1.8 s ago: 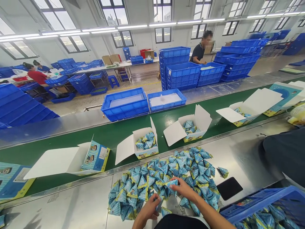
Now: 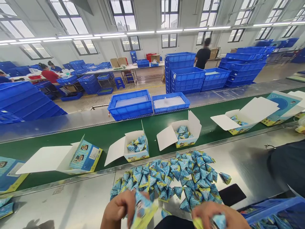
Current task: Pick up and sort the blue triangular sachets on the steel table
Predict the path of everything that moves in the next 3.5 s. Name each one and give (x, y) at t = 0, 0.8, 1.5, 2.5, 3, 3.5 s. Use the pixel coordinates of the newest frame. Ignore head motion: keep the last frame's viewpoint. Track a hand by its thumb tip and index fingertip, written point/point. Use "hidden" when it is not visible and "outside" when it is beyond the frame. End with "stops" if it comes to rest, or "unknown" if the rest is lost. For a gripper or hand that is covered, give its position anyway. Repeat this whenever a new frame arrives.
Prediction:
blue triangular sachet: (142, 209) (155, 200) (171, 183) (165, 187) hidden hidden
blue triangular sachet: (214, 222) (191, 200) (199, 199) hidden hidden hidden
left hand: (123, 212)/(126, 227) (140, 202)/(142, 221) (171, 171)/(172, 178) (162, 181)/(164, 184) (163, 147)/(165, 147) (150, 202)/(152, 205)
right hand: outside (193, 220)/(191, 211) (192, 198)/(193, 201) (174, 203)/(172, 183) (184, 208)/(181, 200) (177, 204)/(173, 189)

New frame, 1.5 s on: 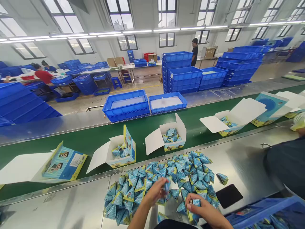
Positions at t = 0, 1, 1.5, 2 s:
blue triangular sachet: (166, 188) (161, 192) hidden hidden
left hand: (167, 176)/(168, 182) (157, 185)/(159, 189) (159, 150)/(161, 149) (146, 208)/(148, 210)
right hand: (187, 206)/(188, 208) (169, 210)/(168, 188) (180, 213)/(177, 204) (173, 209)/(169, 193)

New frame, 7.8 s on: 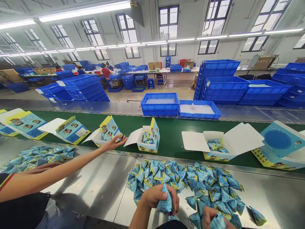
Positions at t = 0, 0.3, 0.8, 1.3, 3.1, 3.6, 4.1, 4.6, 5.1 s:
blue triangular sachet: (165, 200) (170, 200) (164, 193) (175, 175) hidden hidden hidden hidden hidden
blue triangular sachet: (218, 222) (217, 219) (211, 221) (207, 209) hidden hidden hidden hidden hidden
blue triangular sachet: hidden hidden hidden hidden (193, 217) (193, 217) (193, 224) (194, 209) (198, 204)
left hand: (169, 193)/(174, 204) (173, 189)/(177, 203) (168, 179)/(171, 191) (176, 167)/(179, 173) (183, 159)/(184, 159) (146, 201)/(146, 201) (150, 206)/(146, 199) (150, 205)/(149, 200) (150, 210)/(150, 204)
right hand: (219, 221)/(198, 218) (210, 209)/(198, 202) (213, 220)/(193, 209) (203, 201)/(195, 199) (193, 215)/(191, 207) (195, 228)/(193, 216) (196, 228)/(196, 222) (192, 212)/(193, 209) (198, 200)/(197, 201)

